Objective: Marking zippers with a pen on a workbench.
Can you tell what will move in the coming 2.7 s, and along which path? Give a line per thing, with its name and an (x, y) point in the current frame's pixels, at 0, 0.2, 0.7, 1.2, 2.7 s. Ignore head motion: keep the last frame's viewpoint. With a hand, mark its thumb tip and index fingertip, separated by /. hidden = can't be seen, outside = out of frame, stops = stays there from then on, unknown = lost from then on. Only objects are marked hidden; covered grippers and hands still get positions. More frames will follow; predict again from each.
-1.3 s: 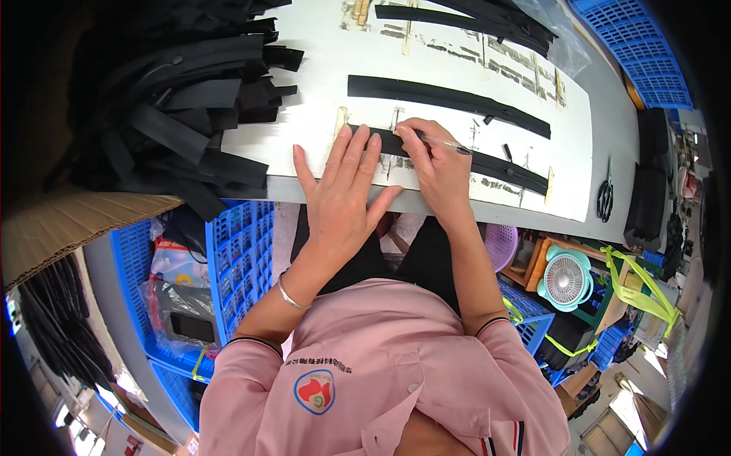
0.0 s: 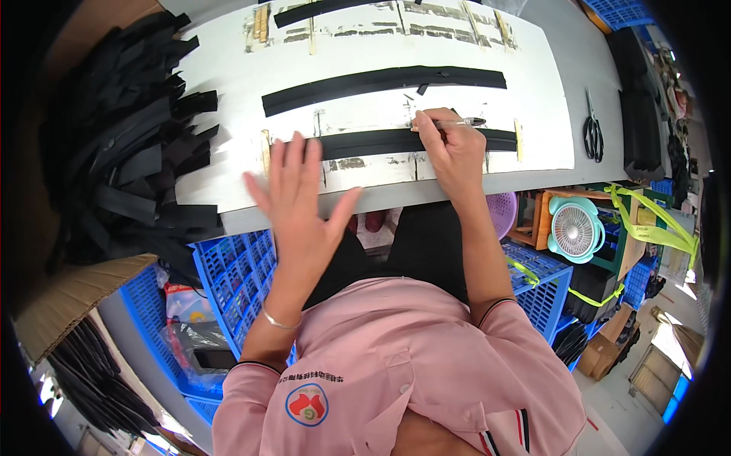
clear marking pen: (452, 123) (451, 126) (446, 127) (528, 127) (531, 139)
black zipper: (396, 140) (396, 140) (396, 140) (396, 140) (390, 110)
left hand: (347, 190)/(316, 146) (401, 159)/(397, 138) (397, 151)/(397, 143) (396, 152)/(398, 143) (410, 122)/(442, 97)
right hand: (418, 118)/(419, 121) (418, 118)/(419, 121) (415, 130)/(415, 138) (501, 117)/(489, 124) (508, 127)/(496, 133)

